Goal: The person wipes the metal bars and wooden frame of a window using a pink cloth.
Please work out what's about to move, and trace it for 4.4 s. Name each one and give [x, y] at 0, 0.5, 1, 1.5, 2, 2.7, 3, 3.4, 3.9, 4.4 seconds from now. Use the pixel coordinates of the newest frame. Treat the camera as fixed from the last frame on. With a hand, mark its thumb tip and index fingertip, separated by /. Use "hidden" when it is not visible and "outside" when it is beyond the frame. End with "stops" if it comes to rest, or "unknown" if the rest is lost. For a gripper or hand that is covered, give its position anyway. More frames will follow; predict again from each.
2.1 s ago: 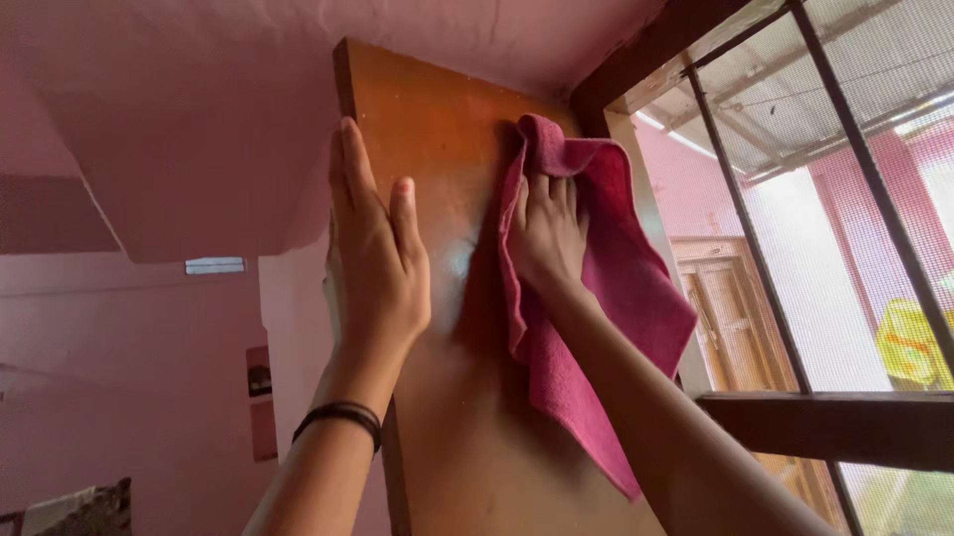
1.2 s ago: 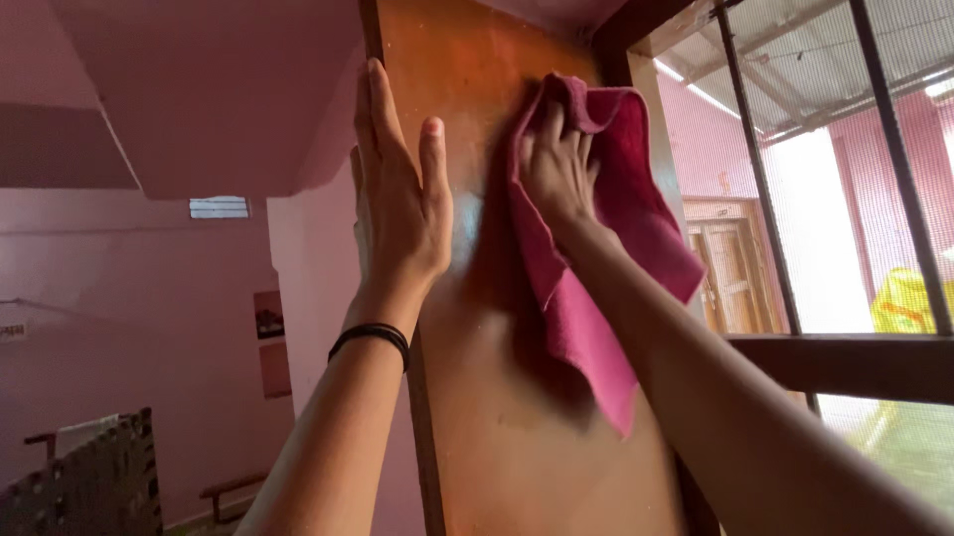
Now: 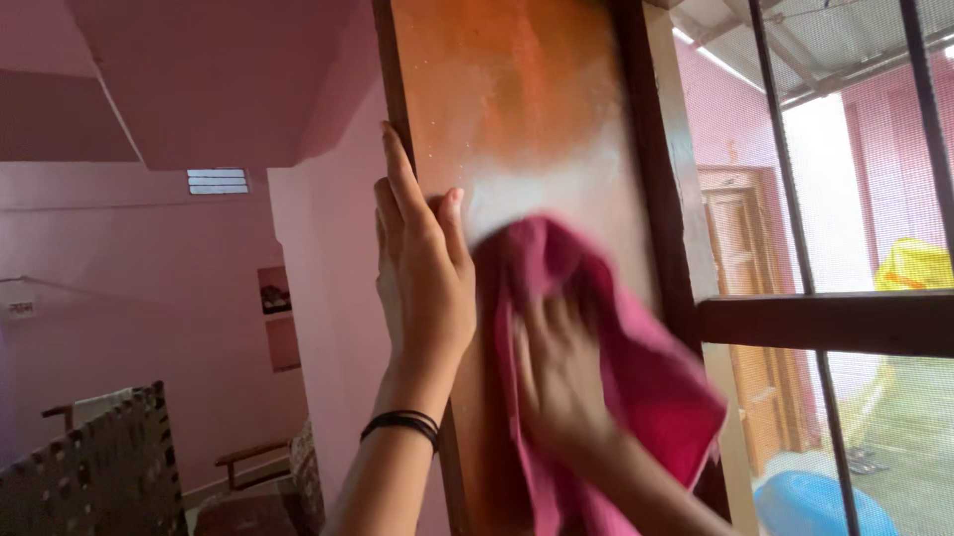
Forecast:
pink cloth: [611, 372] [625, 227] [536, 241] [644, 223] [568, 233] [559, 212] [669, 232] [590, 261] [658, 227] [579, 317]
left hand: [452, 188]/[380, 120] [452, 199]/[386, 132] [440, 229]/[383, 160] [444, 82]/[372, 23] [425, 92]/[378, 40] [427, 91]/[382, 36] [423, 88]/[378, 38] [424, 88]/[380, 39] [420, 88]/[380, 38] [410, 89]/[371, 36]
right hand: [519, 334]/[532, 269] [560, 135]/[581, 91] [460, 182]/[458, 104] [577, 121]/[595, 85] [502, 140]/[505, 91] [485, 131]/[488, 101] [611, 124]/[606, 108] [490, 203]/[500, 151] [605, 125]/[622, 88] [488, 273]/[488, 206]

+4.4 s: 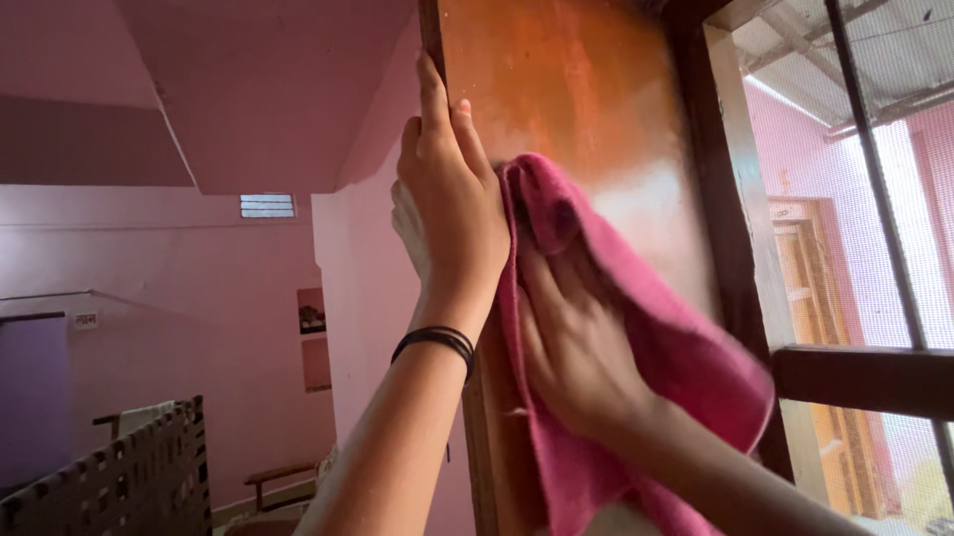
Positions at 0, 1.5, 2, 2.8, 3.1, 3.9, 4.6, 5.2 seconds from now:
pink cloth: [634, 350] [684, 305] [713, 293] [668, 265] [674, 246] [662, 246] [696, 289] [693, 262]
left hand: [458, 105]/[420, 54] [456, 102]/[415, 47] [464, 98]/[411, 17] [582, 165]/[574, 95] [549, 142]/[559, 87] [716, 196]/[695, 88] [750, 300]/[751, 212] [762, 239]/[742, 129]
right hand: [533, 298]/[534, 228] [588, 213]/[621, 164] [629, 194]/[646, 140] [851, 107]/[903, 53] [877, 99]/[878, 99] [879, 86]/[886, 99] [880, 88]/[887, 97] [897, 91]/[902, 60]

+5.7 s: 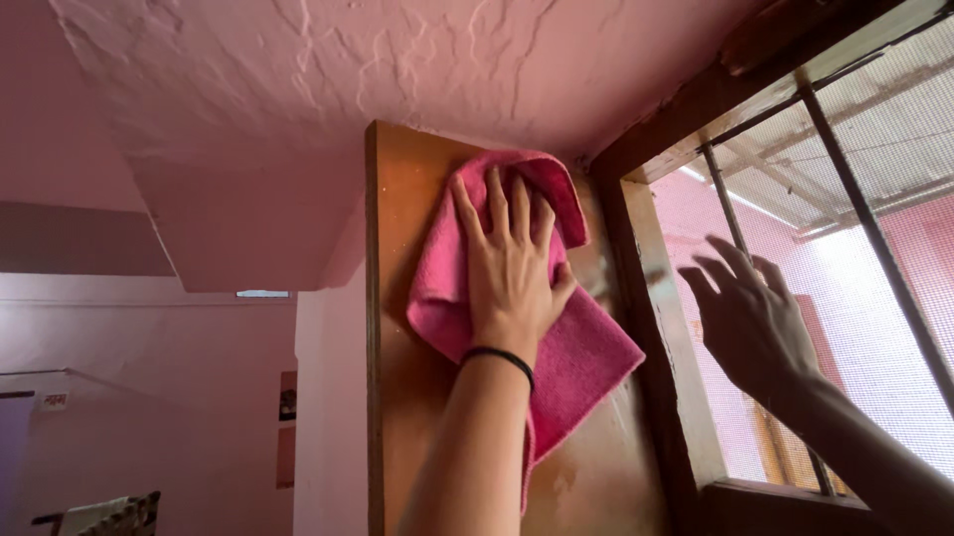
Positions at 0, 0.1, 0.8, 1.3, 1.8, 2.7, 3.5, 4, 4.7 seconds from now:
pink cloth: [522, 305] [529, 318] [531, 318] [597, 424] [512, 307] [560, 349] [565, 364] [533, 312] [582, 391]
left hand: [563, 265]/[534, 189] [567, 277]/[536, 201] [568, 281]/[557, 212] [648, 410]/[636, 334] [554, 251]/[522, 181] [600, 305]/[562, 232] [610, 332]/[570, 254] [585, 282]/[549, 205] [629, 351]/[610, 278]
right hand: [714, 302]/[688, 265] [706, 302]/[689, 279] [715, 300]/[690, 301] [726, 298]/[694, 300] stops

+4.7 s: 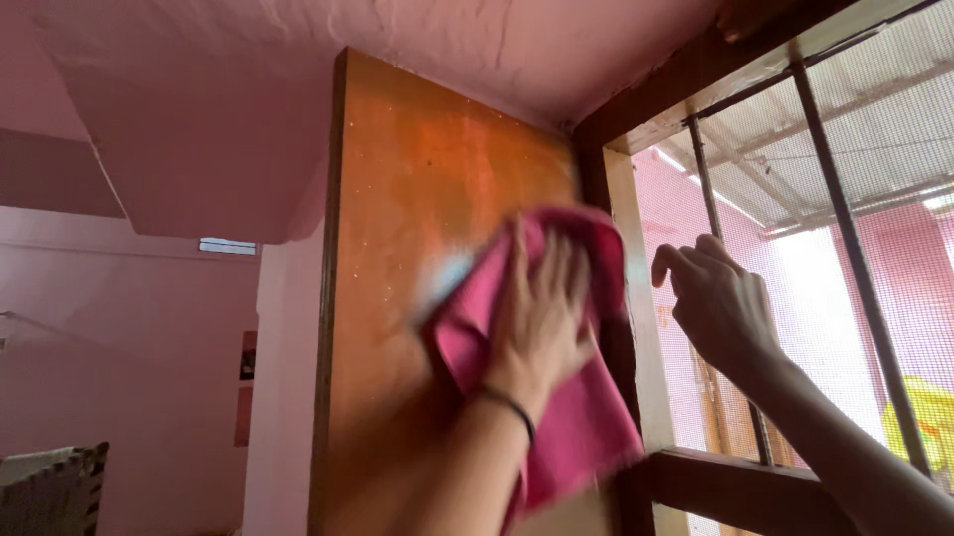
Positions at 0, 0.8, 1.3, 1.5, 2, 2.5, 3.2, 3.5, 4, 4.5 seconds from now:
pink cloth: [540, 357] [545, 371] [545, 370] [558, 408] [506, 289] [515, 325] [522, 372] [464, 253] [522, 384] [490, 283]
left hand: [591, 320]/[578, 244] [599, 333]/[593, 274] [593, 319]/[575, 263] [606, 386]/[610, 332] [538, 233]/[523, 185] [554, 281]/[564, 243] [571, 329]/[578, 278] [510, 196]/[502, 131] [576, 351]/[586, 297] [532, 235]/[522, 168]
right hand: [684, 271]/[665, 276] [685, 268]/[668, 277] [684, 267]/[667, 276] [684, 267]/[668, 276] [691, 267]/[668, 275] [689, 267]/[669, 277] [695, 275]/[670, 281] [700, 277]/[671, 284] [694, 289]/[669, 287] [697, 291]/[673, 289]

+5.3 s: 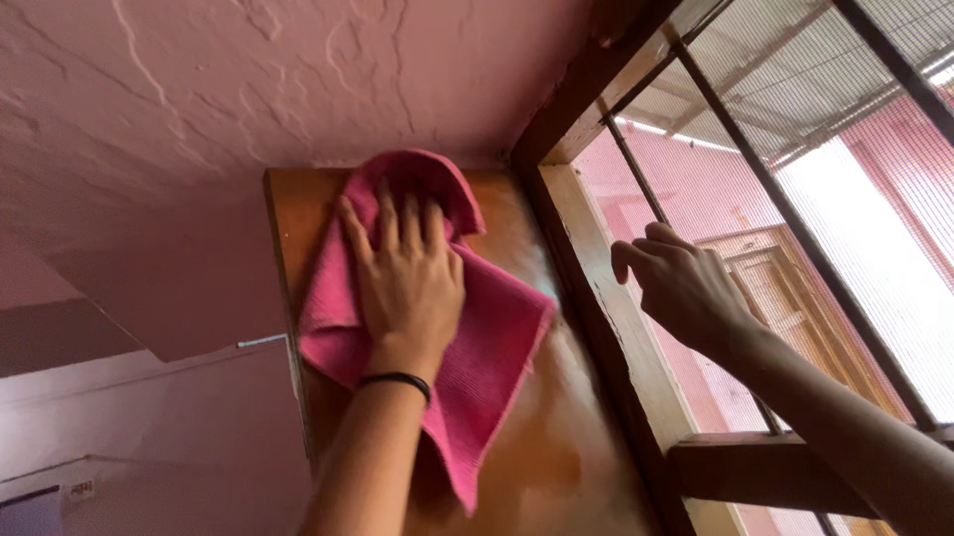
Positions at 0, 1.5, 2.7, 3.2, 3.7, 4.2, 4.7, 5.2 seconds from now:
pink cloth: [428, 310] [423, 300] [525, 396] [542, 376] [502, 388] [504, 396] [497, 401] [504, 412]
left hand: [454, 249]/[426, 198] [461, 242]/[455, 205] [559, 340]/[543, 286] [501, 306]/[506, 262] [451, 302]/[461, 266] [386, 305]/[294, 258] [351, 320]/[280, 302] [377, 344]/[323, 292]
right hand: [648, 262]/[626, 271] [654, 261]/[631, 273] [656, 265]/[629, 273] [650, 267]/[629, 277] [475, 284]/[481, 267] [442, 329]/[443, 274] [403, 337]/[442, 272] [412, 360]/[423, 299]

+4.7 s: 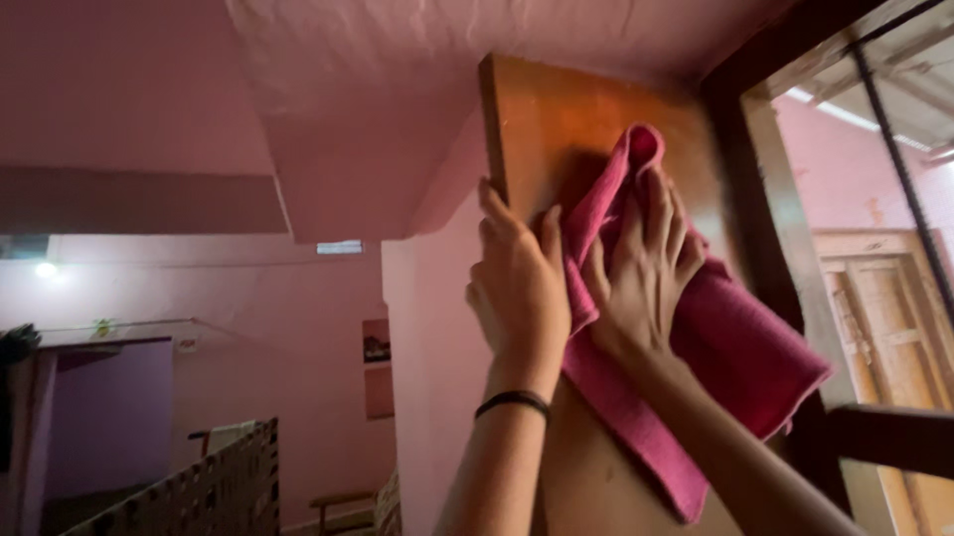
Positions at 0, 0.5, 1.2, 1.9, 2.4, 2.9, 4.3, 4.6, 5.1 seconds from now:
pink cloth: [678, 320] [685, 332] [686, 356] [694, 407] [750, 339] [682, 413] [685, 417] [706, 392] [687, 443]
left hand: [555, 207]/[480, 177] [562, 240]/[527, 173] [587, 254]/[553, 189] [577, 267]/[553, 196] [570, 271]/[548, 200] [572, 274]/[550, 209] [569, 279]/[551, 211] [559, 273]/[551, 204] [547, 271]/[546, 201]
right hand: [586, 238]/[639, 178] [592, 263]/[608, 205] [595, 283]/[611, 226] [609, 334]/[636, 269] [669, 279]/[708, 211] [582, 370]/[603, 293] [582, 390]/[617, 306] [636, 334]/[650, 271] [565, 414]/[614, 327]

